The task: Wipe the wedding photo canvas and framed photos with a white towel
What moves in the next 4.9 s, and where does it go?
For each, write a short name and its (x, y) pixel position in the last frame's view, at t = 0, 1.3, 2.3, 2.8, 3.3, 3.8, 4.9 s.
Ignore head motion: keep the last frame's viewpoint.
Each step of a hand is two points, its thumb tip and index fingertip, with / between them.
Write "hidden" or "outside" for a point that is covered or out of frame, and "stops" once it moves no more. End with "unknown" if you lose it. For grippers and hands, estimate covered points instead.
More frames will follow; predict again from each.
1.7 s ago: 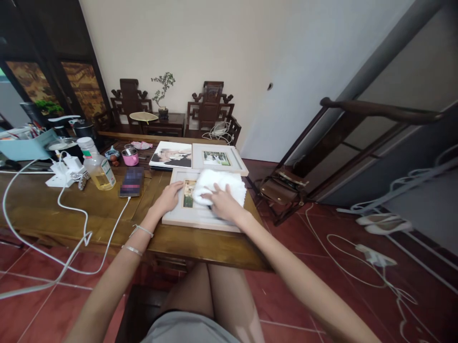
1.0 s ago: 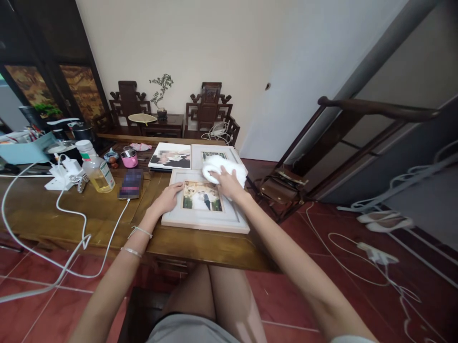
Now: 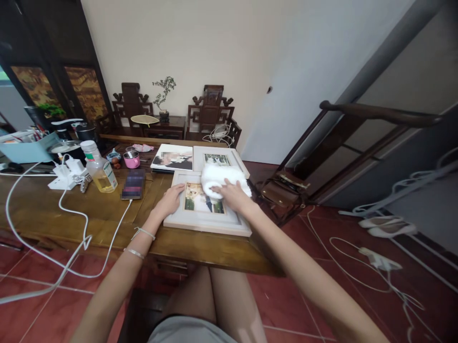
white towel: (225, 182) (215, 184) (225, 212) (196, 162) (235, 179) (230, 204) (230, 178)
right hand: (230, 197)/(211, 189) (213, 200)/(197, 189) (229, 234)/(204, 223) (199, 182)/(188, 173) (243, 191)/(227, 186) (243, 216)/(220, 210) (224, 192)/(213, 179)

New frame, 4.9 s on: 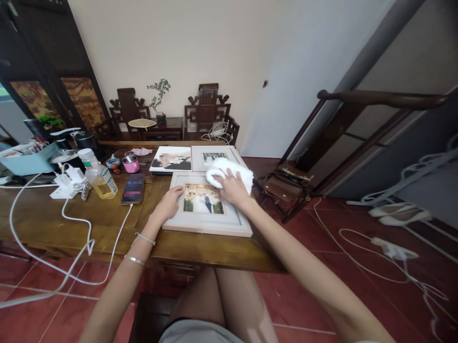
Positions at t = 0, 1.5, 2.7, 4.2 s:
white towel: (229, 176) (223, 221) (225, 173) (226, 186)
right hand: (224, 191)/(213, 178) (243, 246)/(210, 229) (222, 189)/(209, 178) (227, 202)/(208, 190)

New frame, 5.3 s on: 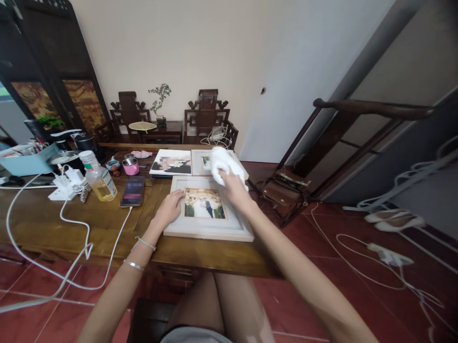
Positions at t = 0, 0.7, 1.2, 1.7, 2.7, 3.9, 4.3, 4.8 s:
white towel: (228, 167) (235, 185) (230, 217) (232, 179) (225, 182) (228, 214) (228, 192) (229, 212)
right hand: (227, 188)/(214, 173) (241, 196)/(224, 191) (247, 239)/(214, 225) (227, 193)/(217, 182) (223, 196)/(209, 186) (237, 229)/(209, 225) (232, 207)/(212, 194) (246, 229)/(214, 221)

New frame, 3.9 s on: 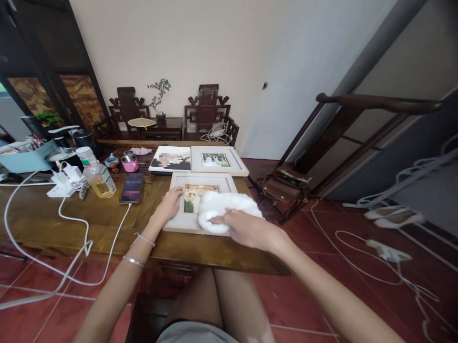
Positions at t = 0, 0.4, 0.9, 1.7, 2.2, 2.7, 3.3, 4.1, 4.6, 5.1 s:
white towel: (227, 212) (227, 189) (228, 209) (222, 216) (210, 178) (216, 198) (205, 208) (195, 177) (240, 190) (235, 182)
left hand: (176, 198)/(185, 193) (175, 199)/(186, 194) (176, 198)/(186, 193) (176, 199)/(185, 190) (175, 199)/(187, 191) (180, 196)/(188, 191) (181, 190)/(184, 185) (178, 199)/(189, 192) stops
right hand: (236, 226)/(208, 222) (232, 204)/(212, 191) (245, 226)/(213, 219) (233, 233)/(204, 228) (208, 194)/(192, 187) (222, 214)/(199, 207) (210, 228)/(186, 225) (197, 192)/(185, 188) (237, 198)/(221, 196) (234, 192)/(218, 189)

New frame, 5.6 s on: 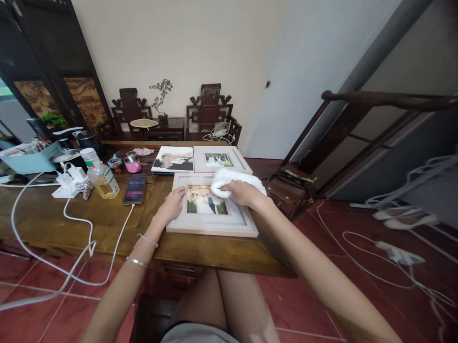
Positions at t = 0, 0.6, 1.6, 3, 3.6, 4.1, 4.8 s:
white towel: (236, 184) (235, 204) (228, 221) (216, 177) (223, 187) (205, 206) (243, 219)
left hand: (178, 200)/(189, 191) (178, 199)/(187, 190) (179, 199)/(188, 191) (177, 201)/(190, 192) (179, 200)/(189, 191) (183, 189)/(186, 184) (179, 197)/(189, 190)
right hand: (234, 194)/(220, 190) (243, 219)/(218, 215) (243, 241)/(212, 235) (213, 193)/(199, 184) (222, 201)/(203, 196) (210, 226)/(186, 221) (245, 244)/(216, 231)

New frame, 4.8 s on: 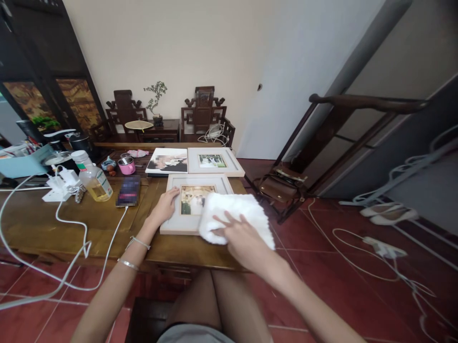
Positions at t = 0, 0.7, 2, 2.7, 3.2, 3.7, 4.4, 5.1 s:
white towel: (235, 219) (200, 175) (227, 193) (214, 176) (217, 211) (196, 185) (232, 185) (222, 219)
left hand: (173, 198)/(183, 191) (171, 201)/(183, 194) (172, 201)/(183, 192) (171, 203)/(183, 192) (172, 202)/(183, 192) (177, 190)/(177, 181) (173, 202)/(184, 193) (173, 201)/(183, 192)
right hand: (237, 243)/(210, 232) (200, 189)/(190, 186) (227, 208)/(211, 203) (213, 190)/(200, 183) (222, 230)/(196, 221) (192, 200)/(177, 196) (237, 196)/(216, 191) (231, 240)/(202, 231)

